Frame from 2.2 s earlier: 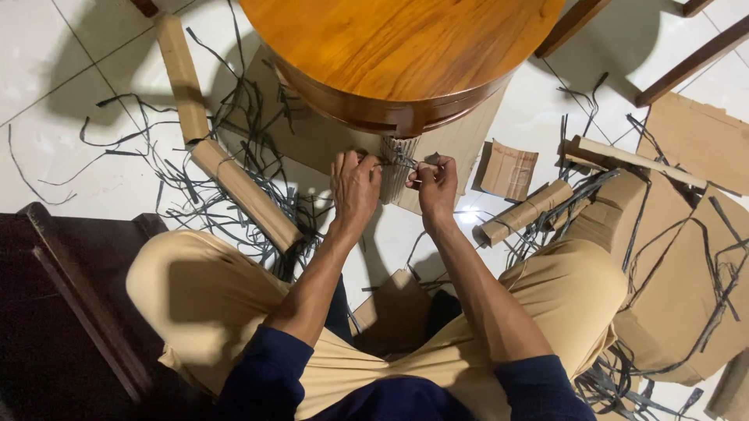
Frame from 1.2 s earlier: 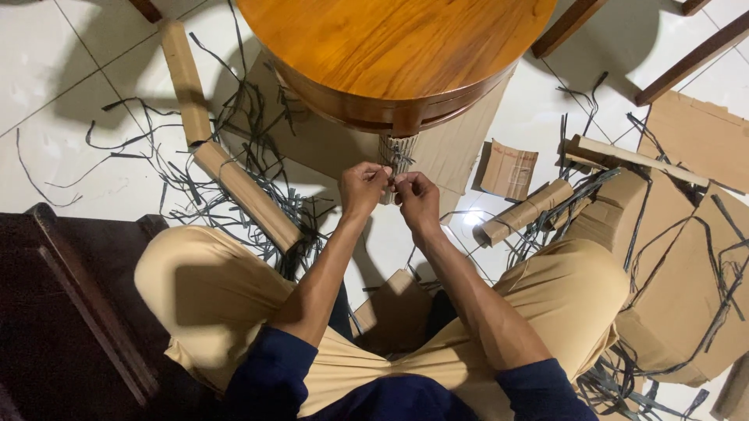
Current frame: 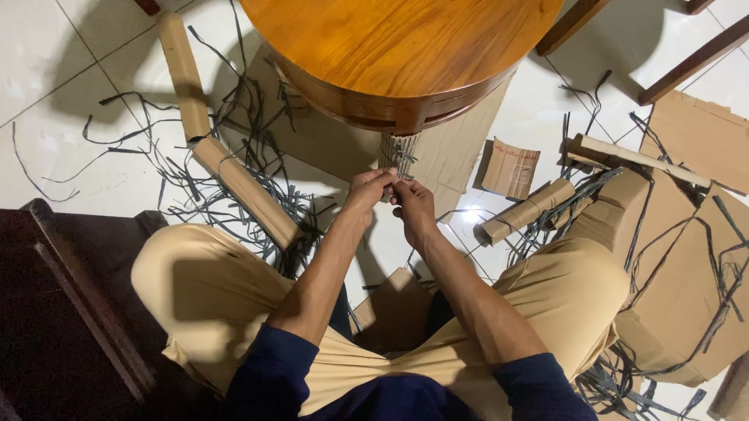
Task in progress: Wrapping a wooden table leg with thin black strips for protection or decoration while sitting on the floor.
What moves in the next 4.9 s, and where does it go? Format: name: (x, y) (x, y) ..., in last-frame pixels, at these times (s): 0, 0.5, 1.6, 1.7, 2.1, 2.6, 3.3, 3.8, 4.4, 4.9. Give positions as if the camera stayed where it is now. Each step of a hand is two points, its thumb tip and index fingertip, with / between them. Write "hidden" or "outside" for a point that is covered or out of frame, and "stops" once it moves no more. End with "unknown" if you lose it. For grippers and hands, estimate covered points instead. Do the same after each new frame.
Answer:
thin black strip: (397, 175) (399, 171) (399, 165) (398, 166) (399, 156) stops
thin black strip: hidden hidden hidden hidden hidden (316, 208) (320, 208) (371, 187) (436, 176) (405, 162)
left hand: (393, 173)/(394, 174) (396, 171)/(395, 171) (384, 166)/(378, 163) (385, 165)/(379, 163) (364, 202)/(353, 192) (341, 214)/(327, 207) (340, 215)/(328, 211) (370, 178)/(380, 174) (348, 175)/(346, 167) (376, 162)/(369, 151)
right hand: (393, 181)/(394, 185) (400, 174)/(398, 178) (414, 167)/(408, 172) (414, 166)/(408, 171) (440, 166)/(438, 170) (435, 170)/(436, 173) (423, 182)/(423, 181) (387, 207)/(380, 186) (462, 185)/(447, 181) (420, 160)/(415, 153)

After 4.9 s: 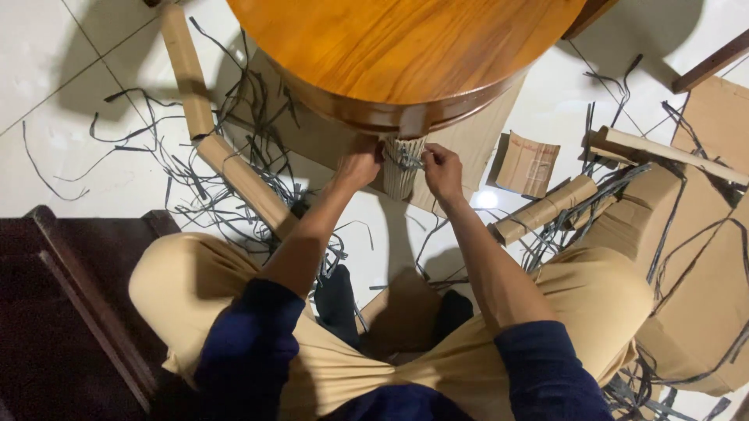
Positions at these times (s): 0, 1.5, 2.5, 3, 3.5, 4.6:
thin black strip: (410, 158) (382, 181) (388, 183) (387, 176) (391, 174) (394, 174)
left hand: (379, 158)/(373, 146) (365, 183)/(367, 182) (383, 190)/(384, 189) (383, 177)/(383, 165) (382, 171)/(382, 182) (394, 170)/(393, 160)
right hand: (425, 155)/(420, 148) (399, 181)/(393, 176) (392, 186)/(387, 188) (394, 183)/(390, 180) stops

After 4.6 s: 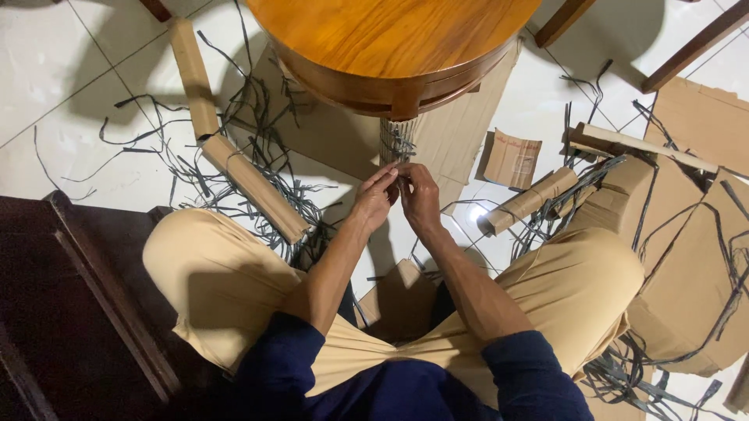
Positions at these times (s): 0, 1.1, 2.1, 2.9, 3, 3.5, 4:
left hand: (398, 169)/(396, 161) (381, 170)/(382, 170) (362, 165)/(375, 170) (383, 169)/(379, 180) (388, 171)/(381, 183) (383, 172)/(383, 177) (389, 172)/(388, 174)
right hand: (398, 176)/(397, 173) (393, 175)/(393, 176) (415, 171)/(414, 175) (429, 154)/(430, 160) (430, 157)/(430, 162) (410, 169)/(410, 169) (394, 184)/(391, 185)

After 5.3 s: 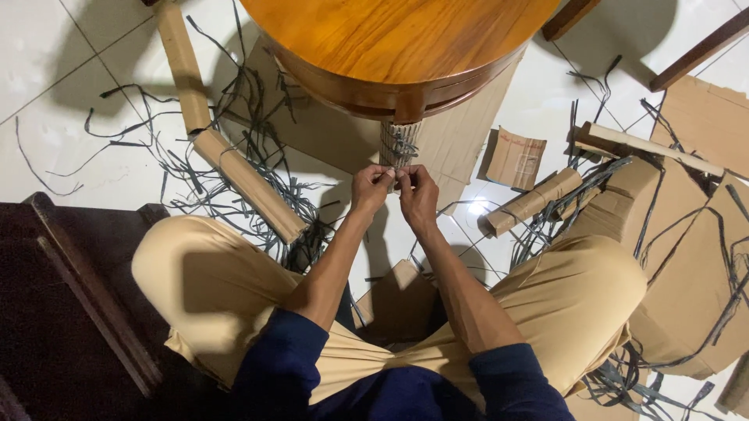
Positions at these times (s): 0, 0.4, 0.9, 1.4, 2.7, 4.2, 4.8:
left hand: (393, 173)/(391, 172) (396, 175)/(396, 174) (393, 173)/(392, 172) (390, 172)/(390, 170) (376, 169)/(368, 169) (346, 202)/(350, 200) (356, 212)/(352, 213)
right hand: (402, 172)/(400, 173) (402, 169)/(404, 173) (399, 171)/(398, 169) (394, 178)/(391, 167) (435, 161)/(435, 163) (403, 187)/(402, 186) (401, 186)/(399, 188)

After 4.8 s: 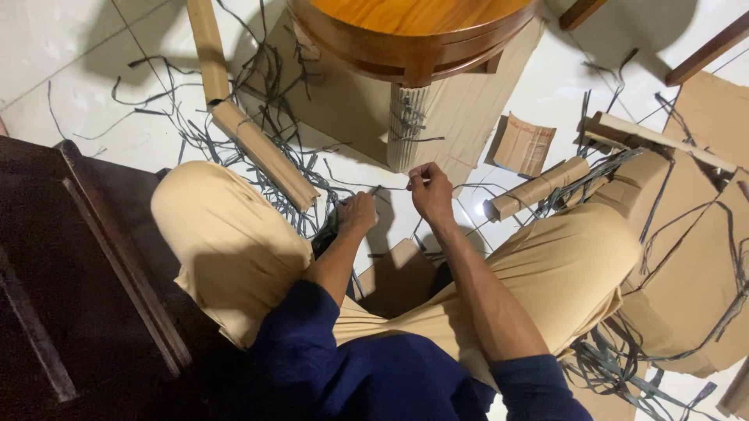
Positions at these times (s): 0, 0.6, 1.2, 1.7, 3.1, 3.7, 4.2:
thin black strip: (384, 187) (393, 181) (403, 179) (402, 184) (392, 181) stops
left hand: (369, 204)/(365, 204) (381, 163)/(374, 152) (407, 180)/(391, 162) (403, 180)/(395, 160) (361, 166)/(367, 174) (380, 179)/(380, 183) (387, 189)/(385, 193)
right hand: (414, 174)/(412, 176) (414, 180)/(405, 185) (422, 164)/(418, 161) (398, 176)/(417, 155) (414, 180)/(414, 182) (408, 186)/(407, 189) (408, 181)/(407, 178)

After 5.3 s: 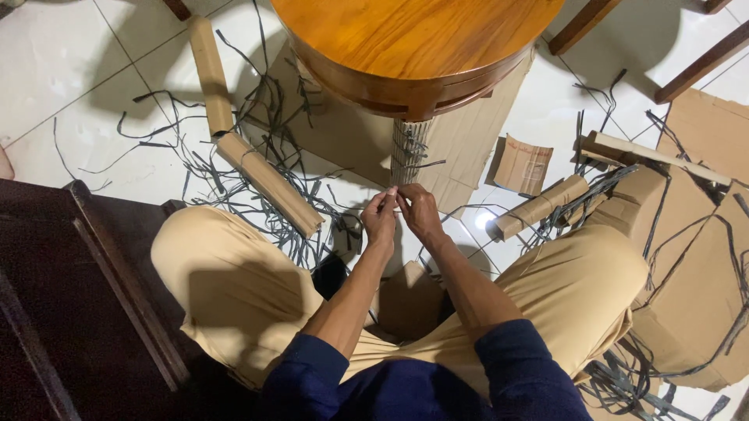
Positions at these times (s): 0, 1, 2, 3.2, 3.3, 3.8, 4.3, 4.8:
thin black strip: (397, 193) (396, 191) (405, 180) (402, 181) (403, 182) (405, 197) (414, 194) (412, 199)
left hand: (392, 190)/(394, 193) (385, 194)/(386, 195) (399, 187)/(401, 179) (375, 178)/(376, 181) (371, 179)/(375, 180) (370, 183)/(367, 185) (405, 193)/(399, 193) (400, 187)/(397, 189)
right hand: (397, 196)/(393, 195) (405, 184)/(405, 190) (410, 188)/(411, 186) (422, 180)/(414, 182) (425, 178)/(418, 181) (434, 174)/(427, 177) (426, 173)/(423, 179) (424, 186)/(425, 190)

